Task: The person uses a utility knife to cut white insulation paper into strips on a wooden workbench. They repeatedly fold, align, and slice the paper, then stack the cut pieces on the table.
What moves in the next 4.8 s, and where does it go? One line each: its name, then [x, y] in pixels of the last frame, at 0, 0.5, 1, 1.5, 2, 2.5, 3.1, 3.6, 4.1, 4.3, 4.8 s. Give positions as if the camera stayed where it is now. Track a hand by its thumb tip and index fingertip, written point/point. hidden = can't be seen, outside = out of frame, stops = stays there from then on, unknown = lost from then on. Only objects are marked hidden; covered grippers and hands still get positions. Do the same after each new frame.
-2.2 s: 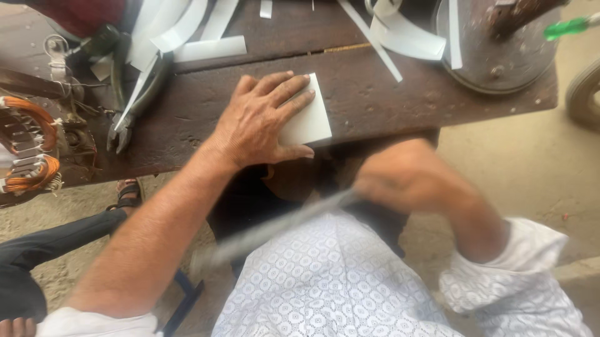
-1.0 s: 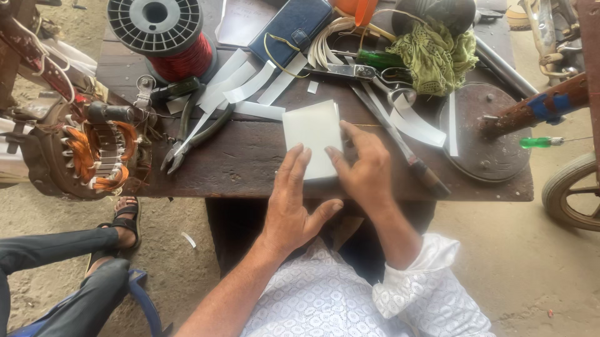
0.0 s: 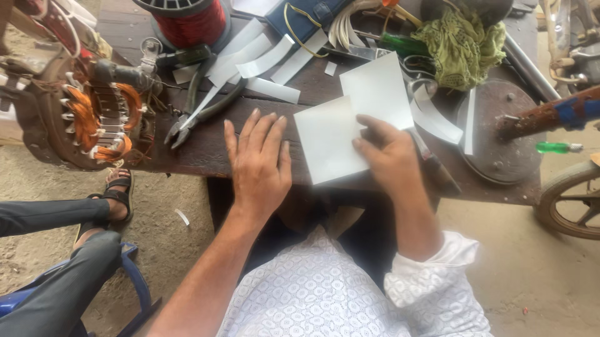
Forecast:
white insulation paper piece: [331, 140] [307, 140] [303, 141] [306, 140] [301, 136] [303, 134] [302, 134] [303, 134] [303, 135] stops
left hand: [288, 148]/[283, 124] [305, 171]/[302, 142] [285, 152]/[284, 141] [301, 167]/[295, 144] [302, 163]/[289, 133] [303, 164]/[288, 134] [306, 166]/[289, 136] [305, 166]/[288, 136] [307, 168]/[289, 139] [305, 172]/[289, 140] [302, 175]/[287, 145]
right hand: [355, 143]/[359, 120] [317, 153]/[315, 147] [300, 148]/[298, 129] [302, 141]/[299, 118] [298, 128]/[294, 110] [296, 131]/[292, 112] [296, 130]/[292, 112] [295, 129]/[291, 112] [295, 129]/[292, 113] [296, 129]/[293, 115] [311, 164]/[313, 158]

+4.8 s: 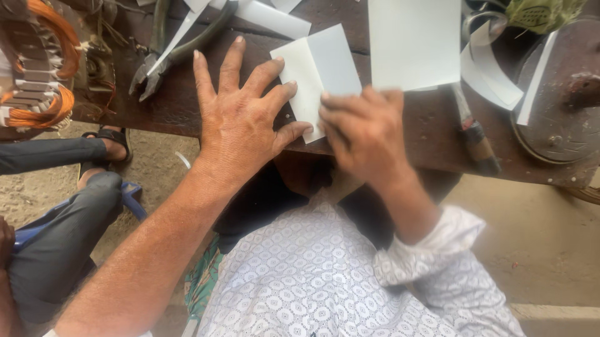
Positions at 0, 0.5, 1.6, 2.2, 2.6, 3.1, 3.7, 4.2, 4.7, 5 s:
long blade knife with dark handle: [463, 110] [455, 88] [390, 91] [398, 104] [412, 100] [417, 103] [428, 118] [406, 95] [399, 81] [411, 105]
left hand: [307, 133]/[291, 93] [307, 125]/[300, 86] [305, 124]/[299, 90] [308, 125]/[305, 93] [304, 124]/[304, 97] [304, 118]/[293, 101] [306, 120]/[301, 100] [305, 119]/[302, 102] [306, 120]/[304, 102] [304, 119]/[301, 97]
right hand: [319, 120]/[322, 113] [440, 88]/[449, 84] [327, 137]/[312, 122] [330, 152]/[327, 145] [340, 123]/[333, 116] [345, 99]/[341, 88] [369, 78]/[366, 74] [338, 69]/[340, 62] [334, 29]/[341, 25] [347, 70]/[348, 66]

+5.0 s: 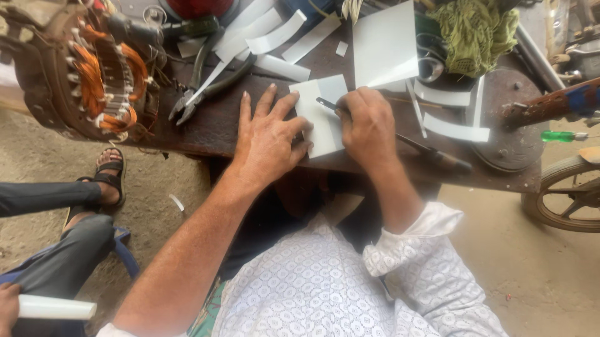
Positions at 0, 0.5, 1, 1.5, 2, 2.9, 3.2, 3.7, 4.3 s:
long blade knife with dark handle: [394, 135] [412, 158] [415, 159] [406, 123] [402, 130] stops
white insulation paper piece: [321, 116] [327, 117] [326, 117] [339, 173] [302, 123] [301, 127] stops
left hand: [308, 148]/[306, 131] [311, 148]/[308, 115] [311, 147]/[315, 123] [306, 172]/[321, 168] [294, 131]/[284, 96] [306, 152]/[297, 122] [311, 158]/[295, 128] [310, 156]/[294, 124] [310, 157]/[292, 122]
right hand: [342, 110]/[343, 106] [352, 150]/[350, 149] [356, 159]/[354, 159] [345, 90]/[347, 84] [330, 116]/[327, 106] [303, 125]/[302, 109] [306, 119]/[303, 97] stops

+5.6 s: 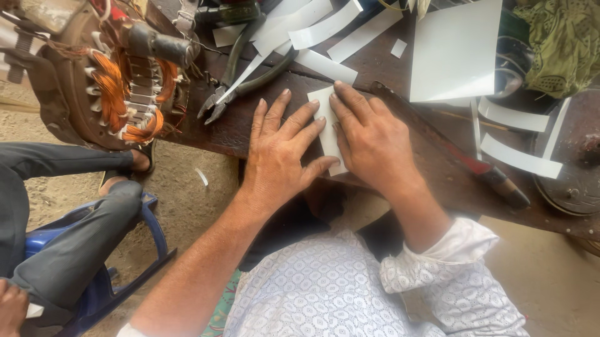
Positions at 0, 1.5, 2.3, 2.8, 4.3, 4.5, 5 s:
long blade knife with dark handle: [450, 146] [450, 149] [441, 166] [446, 135] [444, 158] [447, 165] [450, 142]
left hand: [335, 163]/[320, 120] [329, 167]/[338, 143] [333, 161]/[331, 142] [335, 159]/[331, 143] [336, 152]/[337, 123] [335, 149]/[337, 120] [314, 127]/[354, 118]
right hand: [339, 125]/[334, 96] [383, 109]/[391, 93] [357, 158]/[360, 152] [369, 90]/[379, 93] [358, 160]/[357, 155] [357, 172]/[354, 167] [402, 150]/[403, 130]

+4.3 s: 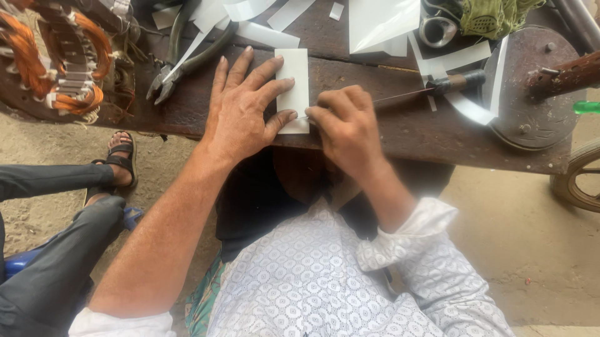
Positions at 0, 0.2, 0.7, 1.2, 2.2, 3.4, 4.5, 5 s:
long blade knife with dark handle: [394, 98] [398, 105] [403, 84] [398, 76] [421, 155] [377, 150] [421, 158] [414, 160]
white insulation paper piece: [292, 91] [292, 88] [284, 86] [289, 97] [338, 125] [344, 130] [356, 120] [351, 123]
left hand: [295, 117]/[291, 88] [294, 114]/[290, 85] [267, 93]/[306, 80] [271, 107]/[287, 73] [334, 128]/[336, 120] [355, 130]/[372, 117] [361, 132]/[374, 122] [357, 131]/[369, 123]
right hand: [314, 117]/[310, 111] [315, 130]/[310, 124] [355, 101]/[350, 79] [438, 72]/[443, 55] [458, 179]/[462, 190] [382, 154]/[396, 171] [445, 171]/[461, 187] [431, 171]/[449, 186]

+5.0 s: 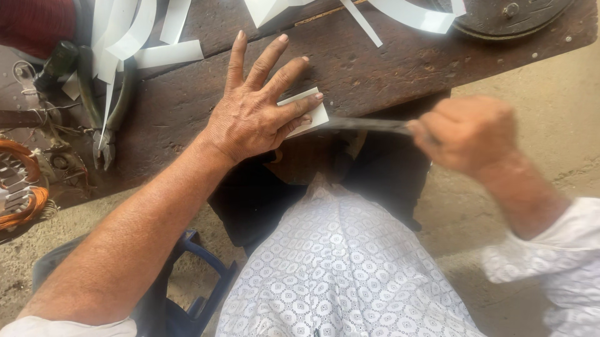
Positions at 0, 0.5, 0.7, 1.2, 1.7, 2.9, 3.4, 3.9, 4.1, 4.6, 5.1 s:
long blade knife with dark handle: [380, 125] [282, 246] [342, 97] [326, 42] stops
white insulation paper piece: [298, 113] [295, 107] [275, 92] [176, 90] [209, 115] [243, 111] [231, 114] [232, 95] [236, 92] [238, 92] [238, 98]
white insulation paper piece: hidden hidden hidden [243, 126] [208, 86] [202, 71] stops
left hand: [308, 119]/[317, 106] [304, 140]/[314, 82] [287, 120]/[264, 62] [182, 99]/[146, 62] [203, 131]/[191, 98] [218, 85]/[218, 83] [225, 119]/[190, 84] [244, 112]/[228, 106] [259, 118]/[247, 114] [296, 145]/[268, 115] [289, 149]/[263, 115]
right hand: [409, 126]/[437, 133] [319, 196]/[344, 193] [391, 97]/[410, 102] [293, 125]/[299, 92] [255, 106]/[242, 71] [251, 117]/[239, 94] [234, 121]/[220, 102] [236, 88]/[215, 70] [228, 94]/[212, 77] [232, 74]/[226, 58] [237, 95]/[222, 85]

